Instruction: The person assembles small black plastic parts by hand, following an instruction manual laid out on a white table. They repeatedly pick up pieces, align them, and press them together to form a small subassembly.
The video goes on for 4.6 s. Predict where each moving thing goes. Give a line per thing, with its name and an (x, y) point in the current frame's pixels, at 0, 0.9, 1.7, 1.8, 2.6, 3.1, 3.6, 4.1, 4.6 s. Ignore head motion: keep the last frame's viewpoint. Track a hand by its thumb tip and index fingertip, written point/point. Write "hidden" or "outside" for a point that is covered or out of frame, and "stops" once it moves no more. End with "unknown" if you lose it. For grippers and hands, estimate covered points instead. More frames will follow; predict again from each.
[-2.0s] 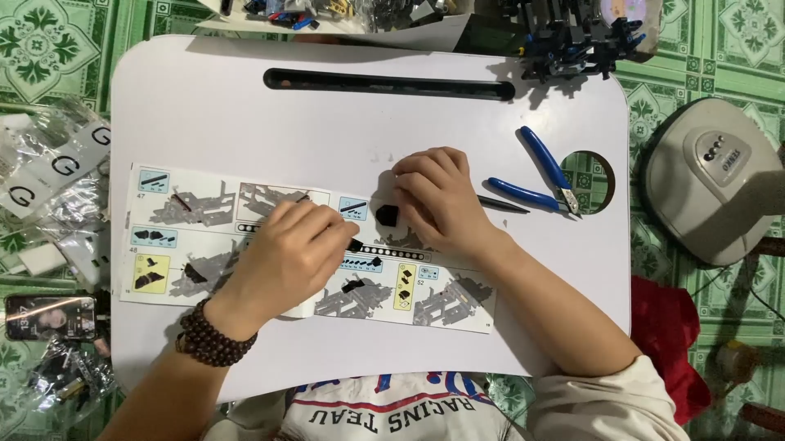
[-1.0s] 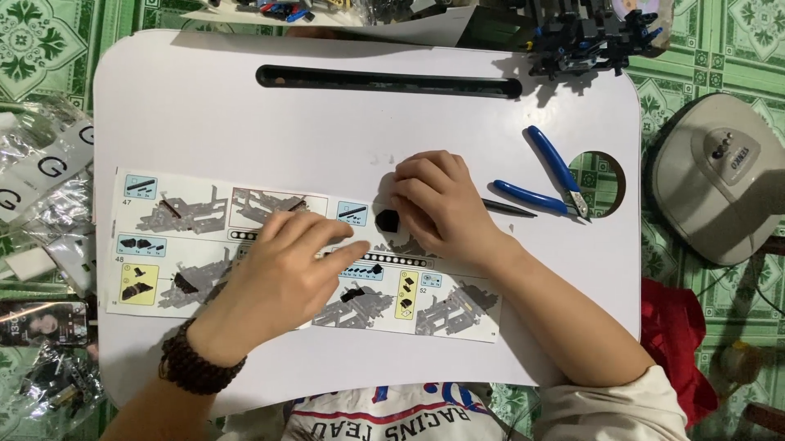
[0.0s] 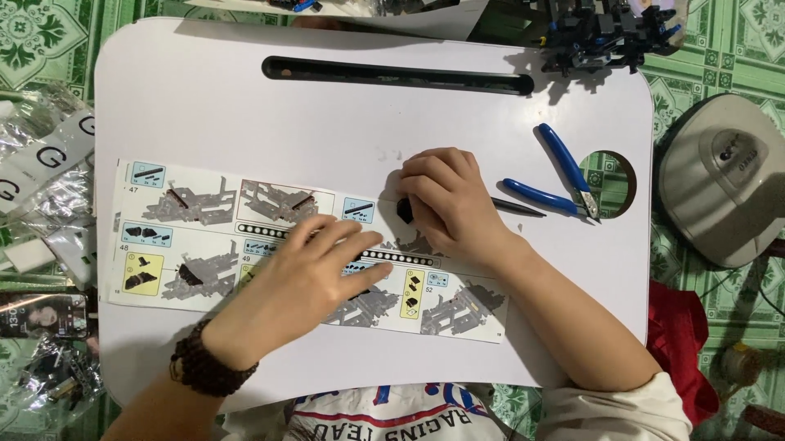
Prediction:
black curved plastic panel: (404, 209) (404, 210) (405, 210) (405, 210) (405, 210) (405, 209) (408, 226) (411, 244) (415, 263)
small black connector piece: hidden hidden hidden hidden hidden hidden (339, 245) (337, 247) (390, 265)
left hand: (337, 284)/(385, 266) (327, 241)/(350, 228) (361, 306)/(343, 282) (355, 297)/(346, 287) (343, 257)/(337, 271) (341, 254)/(345, 263) (330, 249)/(332, 232) (339, 256)/(338, 239) (387, 280)/(393, 256)
right hand: (416, 194)/(399, 193) (415, 192)/(397, 189) (416, 191)/(399, 191) (416, 191)/(398, 191) (417, 192)/(398, 191) (416, 193)/(399, 192) (401, 215)/(394, 206) (404, 241)/(395, 218) (419, 284)/(414, 251)

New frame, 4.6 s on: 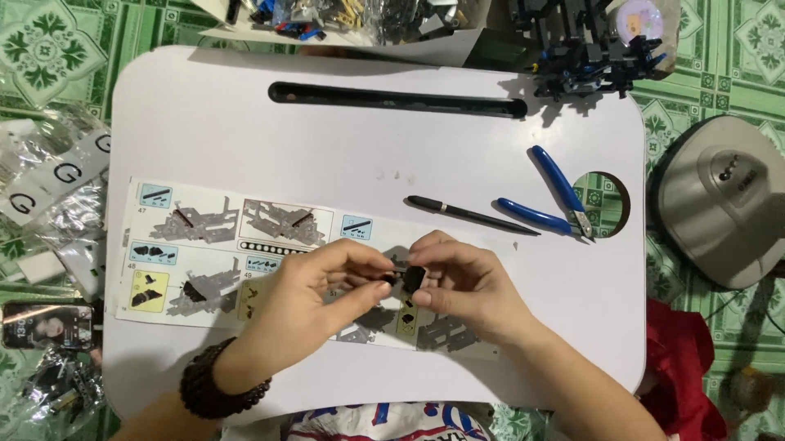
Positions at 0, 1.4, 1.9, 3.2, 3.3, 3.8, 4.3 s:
black curved plastic panel: (413, 278) (412, 277) (419, 288) (417, 289) (416, 288) (433, 268) (442, 247)
small black connector piece: (389, 279) (404, 272) (409, 285) (410, 282) (409, 282) (389, 266) (374, 251)
left hand: (386, 294)/(392, 271) (396, 282)/(401, 266) (402, 293)/(410, 279) (401, 291)/(405, 279) (399, 290)/(403, 278) (380, 272)/(389, 262) (370, 264)/(365, 263)
right hand: (418, 298)/(412, 266) (422, 274)/(409, 261) (425, 286)/(415, 275) (424, 287)/(413, 277) (425, 286)/(416, 276) (443, 266)/(430, 254) (448, 250)/(442, 235)

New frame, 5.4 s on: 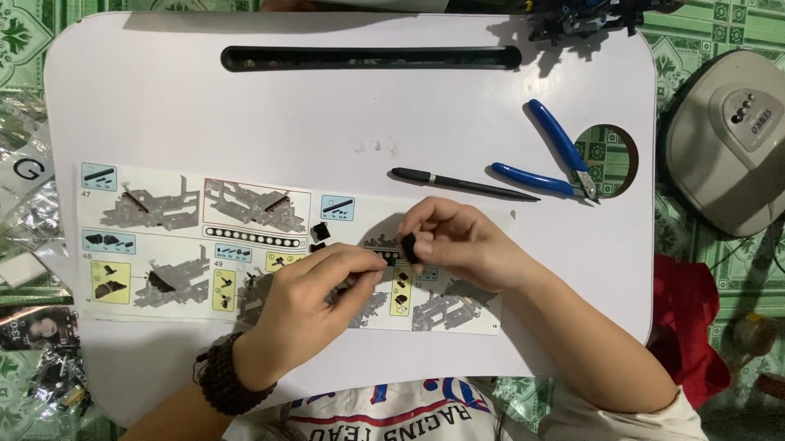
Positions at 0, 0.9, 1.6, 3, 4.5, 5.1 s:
black curved plastic panel: (410, 249) (404, 273) (409, 251) (411, 266) (407, 301) (406, 301)
small black connector piece: (389, 261) (391, 274) (385, 270) (386, 272) (400, 299) (400, 296)
left hand: (377, 274)/(380, 266) (384, 288)/(389, 268) (380, 290)/(373, 246) (380, 283)/(385, 264) (392, 307)/(398, 296) (376, 298)/(393, 295)
right hand: (418, 249)/(404, 236) (410, 272)/(400, 262) (420, 249)/(407, 239) (417, 264)/(405, 254) (407, 302)/(405, 290) (411, 299)/(407, 284)

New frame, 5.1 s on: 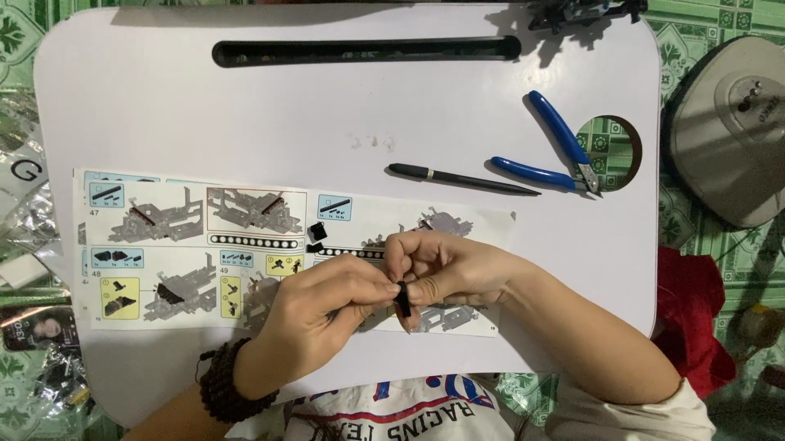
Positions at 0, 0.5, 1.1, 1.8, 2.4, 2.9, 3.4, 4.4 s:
black curved plastic panel: (404, 300) (413, 243) (413, 239) (403, 276) (395, 277) (396, 320) (393, 306) (354, 257)
small black square block: (318, 232) (318, 232) (357, 255) (392, 277) (384, 279) (389, 319) (381, 309) (342, 256)
small black connector piece: (397, 295) (402, 233) (404, 229) hidden hidden hidden hidden hidden
left hand: (374, 298)/(390, 295) (303, 255)/(305, 226) (353, 272)/(360, 241) (390, 291)/(384, 280) (384, 287)/(358, 244) (392, 356)/(398, 297) (384, 315)/(384, 285) (352, 276)/(347, 251)
right hand: (409, 298)/(405, 282) (422, 241)/(402, 227) (422, 240)/(404, 210) (414, 272)/(398, 262) (406, 275)/(391, 261) (412, 314)/(397, 304) (419, 297)/(390, 275) (502, 223)/(477, 230)

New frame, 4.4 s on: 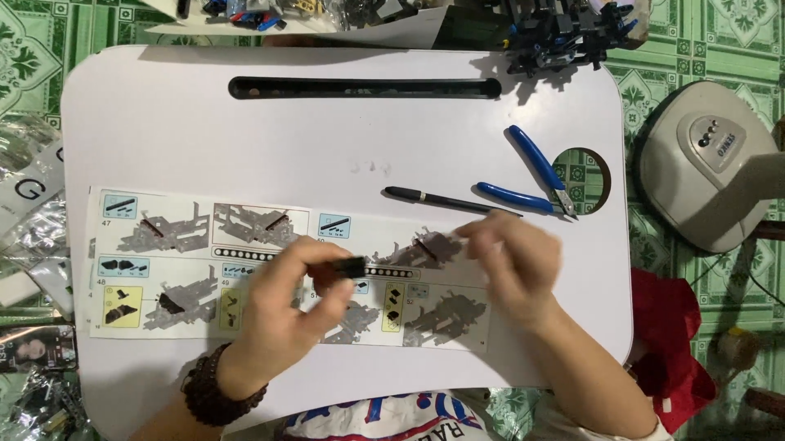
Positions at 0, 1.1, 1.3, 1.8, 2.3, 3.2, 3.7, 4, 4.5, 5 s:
black curved plastic panel: (351, 267) (380, 277) (379, 275) (380, 279) (385, 288) (383, 299) (383, 296) (406, 231) (407, 224) (407, 246)
small black pin piece: (313, 263) (313, 263) (313, 263) (313, 263) (313, 263) (313, 263) (313, 263) (326, 271) (349, 283) (372, 295)
left hand: (349, 285)/(344, 263) (377, 288)/(375, 266) (375, 289)/(370, 262) (376, 292)/(372, 269) (377, 308)/(372, 276) (377, 314)/(373, 287) (379, 312)/(371, 293) (322, 258)/(322, 223) (281, 283)/(299, 291) (369, 302)/(366, 299)
right hand: (484, 237)/(462, 245) (457, 194)/(434, 216) (452, 197)/(431, 219) (393, 291)/(381, 260) (399, 295)/(387, 269) (400, 311)/(386, 281) (395, 309)/(383, 282) (413, 253)/(410, 220) (409, 247)/(408, 218) (415, 266)/(418, 242)

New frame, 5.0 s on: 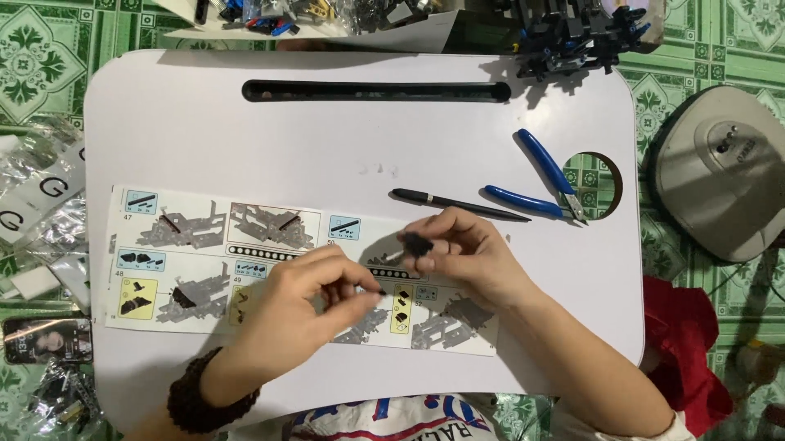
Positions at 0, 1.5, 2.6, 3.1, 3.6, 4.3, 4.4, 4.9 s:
black curved plastic panel: (417, 245) (396, 268) (390, 272) (392, 268) (389, 286) (394, 288) (393, 286) (391, 283)
left hand: (378, 300)/(375, 296) (386, 291)/(385, 284) (384, 284)/(379, 266) (368, 275)/(380, 251) (387, 288)/(388, 292) (388, 298)/(378, 300) (386, 296)/(378, 298) (383, 292)/(382, 299)
right hand: (425, 265)/(428, 241) (407, 281)/(394, 256) (402, 287)/(390, 266) (408, 280)/(403, 248) (395, 300)/(389, 271) (401, 303)/(399, 276) (400, 300)/(393, 274) (400, 299)/(386, 263)

